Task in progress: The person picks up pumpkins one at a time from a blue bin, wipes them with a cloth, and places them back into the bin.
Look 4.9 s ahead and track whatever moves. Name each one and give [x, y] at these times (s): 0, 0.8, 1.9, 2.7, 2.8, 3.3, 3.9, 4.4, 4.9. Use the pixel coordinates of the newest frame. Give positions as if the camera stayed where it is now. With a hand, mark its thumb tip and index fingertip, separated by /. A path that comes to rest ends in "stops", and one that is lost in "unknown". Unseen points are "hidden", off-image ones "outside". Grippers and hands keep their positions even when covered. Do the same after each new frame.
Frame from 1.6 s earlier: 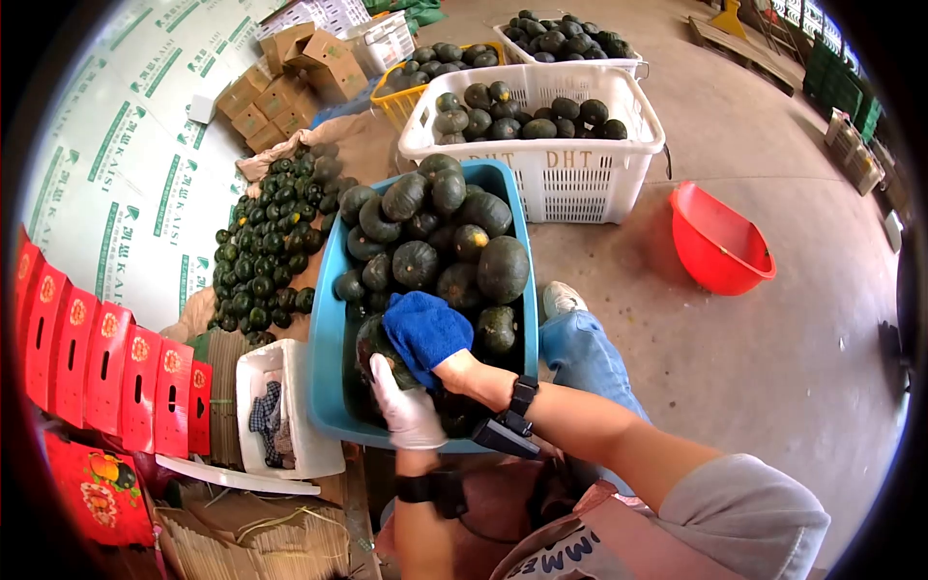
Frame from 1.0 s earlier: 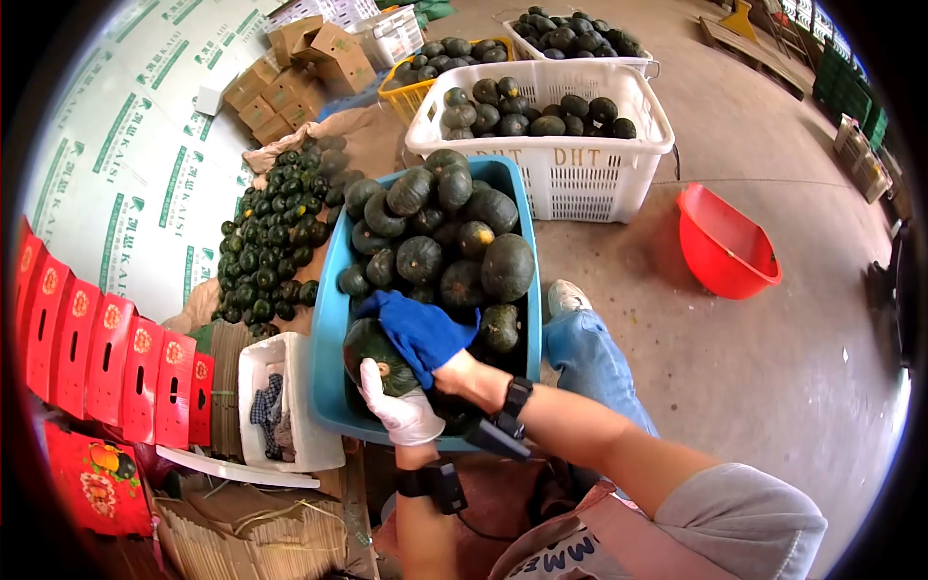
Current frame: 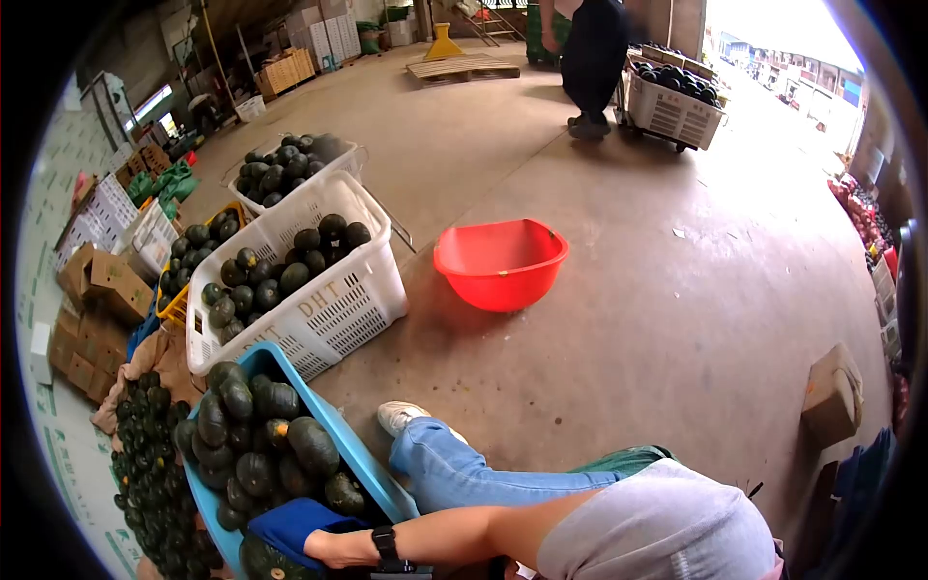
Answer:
dark green pumpkin: [276, 558] outside hidden hidden hidden hidden hidden hidden hidden
green pumpkin with yellow patch: hidden hidden hidden hidden [274, 555] [279, 547] [274, 555] [289, 564] [291, 565]
left hand: outside/[272, 571] outside/[258, 565] [290, 565]/[289, 574] [303, 571]/[277, 562] [282, 564]/[253, 555] [306, 544]/[242, 537] [294, 554]/[241, 557] [311, 555]/[236, 552] [284, 540]/[240, 536]
right hand: [263, 531]/[261, 540] [256, 534]/[254, 546] [286, 530]/[287, 532] [268, 518]/[271, 524] [267, 526]/[270, 525] [269, 514]/[275, 511] [254, 514]/[254, 524] [272, 541]/[280, 536] [264, 551]/[274, 545]

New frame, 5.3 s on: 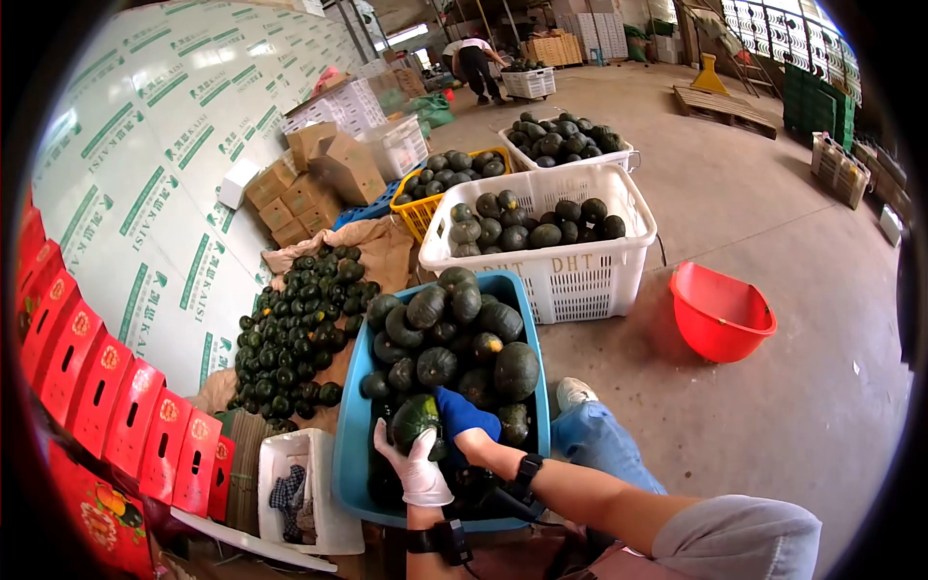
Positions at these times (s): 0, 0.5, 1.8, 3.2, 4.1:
left hand: [426, 428]/[379, 414] [448, 447]/[389, 418] [414, 438]/[390, 407] [408, 458]/[391, 465] [410, 444]/[393, 423]
right hand: [441, 394]/[432, 395] [428, 403]/[424, 406] [434, 396]/[421, 403] [463, 383]/[441, 403] [439, 402]/[437, 405]

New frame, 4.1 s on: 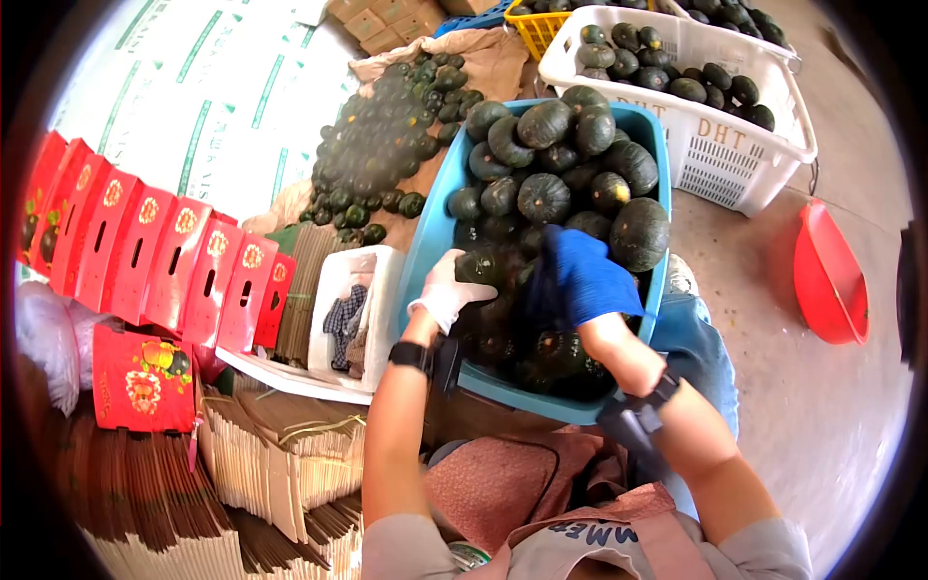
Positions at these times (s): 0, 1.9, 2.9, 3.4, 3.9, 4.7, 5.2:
blue cloth: [583, 280] [566, 266] [552, 310] [554, 305] [544, 284] [550, 280] [550, 273]
dark green pumpkin: [480, 271] [514, 305] [388, 145] hidden hidden hidden hidden
dark green pumpkin: hidden hidden hidden hidden [524, 319] [494, 292] [510, 318]
left hand: [493, 290]/[477, 258] [524, 303]/[508, 273] [471, 261]/[447, 244] [497, 298]/[483, 270] [516, 285]/[517, 266] [480, 273]/[473, 257] [495, 291]/[486, 261]
right hand: [549, 256]/[544, 258] [539, 241]/[533, 245] [554, 263]/[533, 285] [547, 262]/[535, 287] [514, 261]/[505, 268] [520, 265]/[522, 266] [523, 248]/[508, 256]

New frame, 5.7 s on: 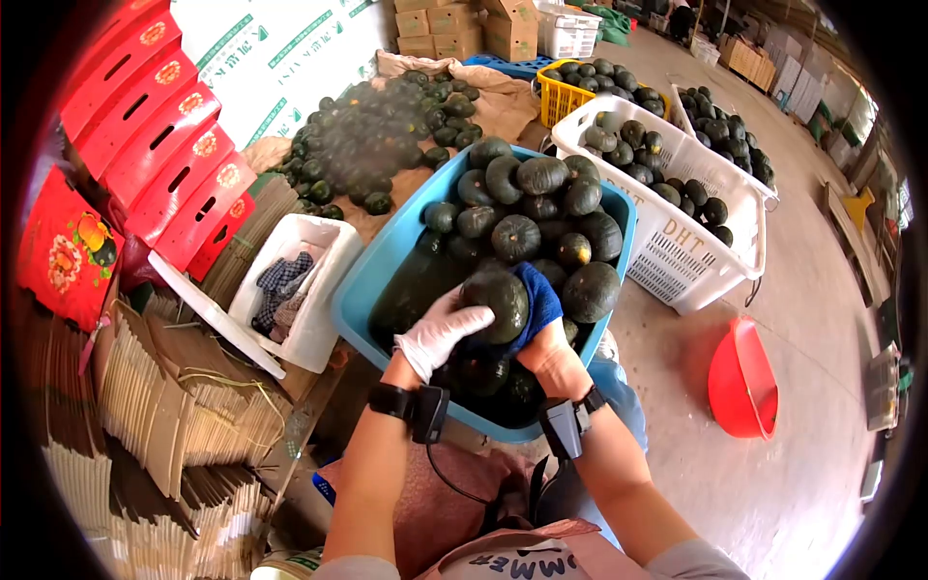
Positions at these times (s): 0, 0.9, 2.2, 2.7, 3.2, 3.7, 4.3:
blue cloth: [535, 302] [540, 310] [545, 310] [541, 312] [553, 304] [513, 288] [525, 282]
dark green pumpkin: hidden hidden hidden hidden hidden [482, 301] [481, 278]
left hand: [491, 304]/[489, 271] [494, 300]/[488, 266] [434, 277]/[427, 273] [419, 304]/[401, 296] [428, 291]/[420, 295] [485, 259]/[504, 259] [454, 249]/[471, 243]
right hand: [527, 265]/[497, 265] [532, 273]/[511, 266] [569, 280]/[552, 285] [555, 280]/[539, 283] [570, 270]/[551, 276] [488, 273]/[493, 281] [499, 264]/[505, 263]

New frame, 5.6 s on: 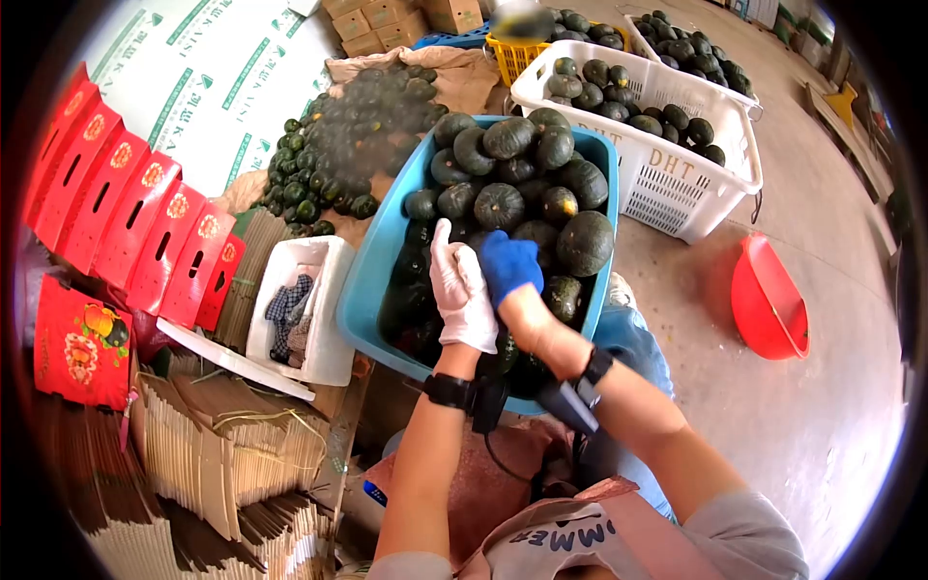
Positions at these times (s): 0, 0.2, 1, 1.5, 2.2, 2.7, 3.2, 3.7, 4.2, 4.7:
blue cloth: [509, 265] [534, 258] [514, 272] [505, 260] [479, 295] [514, 274] [481, 296] [496, 305] [490, 311] [503, 292]
dark green pumpkin: [480, 261] [497, 259] [487, 291] [454, 281] [422, 267] [469, 273] [445, 281] [405, 245] [369, 212] [337, 183]
left hand: [463, 241]/[447, 217] [435, 247]/[445, 220] [457, 261]/[481, 250] [410, 253]/[442, 247] [375, 249]/[412, 235] [486, 291]/[465, 236] [462, 286]/[430, 257] [439, 297]/[436, 271] [428, 299]/[422, 275] [309, 191]/[317, 191]
right hand: [478, 249]/[476, 251] [512, 231]/[497, 234] [484, 241]/[474, 255] [481, 266]/[480, 261] [443, 291]/[454, 260] [507, 229]/[473, 232] [467, 306]/[462, 292] [481, 322]/[459, 294] [470, 318]/[455, 309] [499, 288]/[497, 284]

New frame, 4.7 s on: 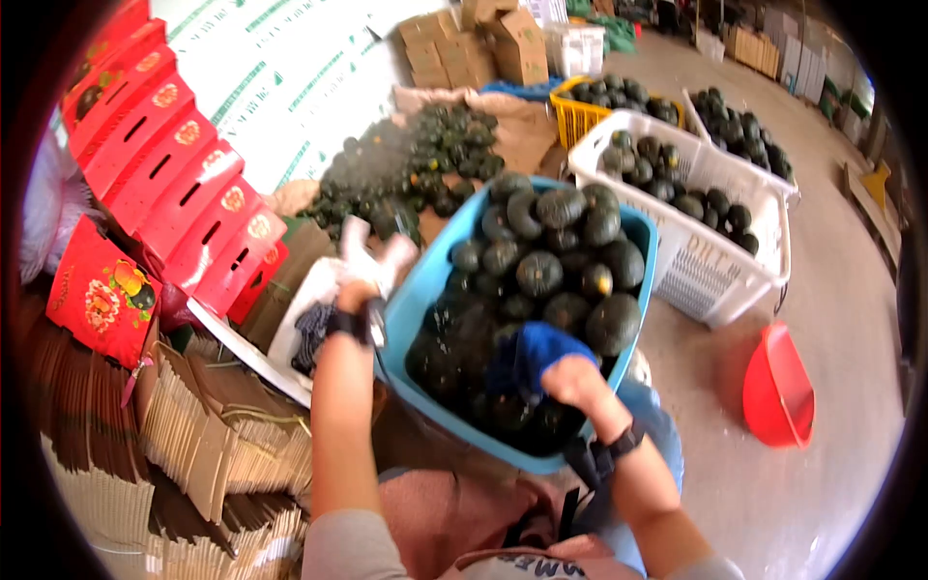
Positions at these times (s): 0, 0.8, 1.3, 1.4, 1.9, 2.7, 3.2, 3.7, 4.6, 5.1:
blue cloth: [534, 358] [532, 332] [467, 328] [472, 341] [481, 370] [478, 325] [476, 312] [508, 336] [532, 339] [531, 337]
dark green pumpkin: hidden hidden hidden hidden hidden hidden hidden [462, 321] [505, 316] [500, 340]
left hand: [367, 223]/[374, 223] [457, 379]/[438, 357] [442, 375]/[440, 360] [418, 356]/[416, 347] [412, 341]/[411, 320] [451, 334]/[441, 313] [451, 340]/[433, 317] [482, 334]/[441, 292] [527, 319]/[475, 298] [517, 339]/[499, 313]
right hand: [531, 354]/[529, 349] [580, 296]/[545, 287] [444, 303]/[442, 300] [469, 333]/[465, 328] [431, 361]/[443, 358] [470, 316]/[473, 315] [467, 321]/[465, 323] [489, 361]/[485, 328] [547, 312]/[514, 299] [527, 298]/[504, 308]

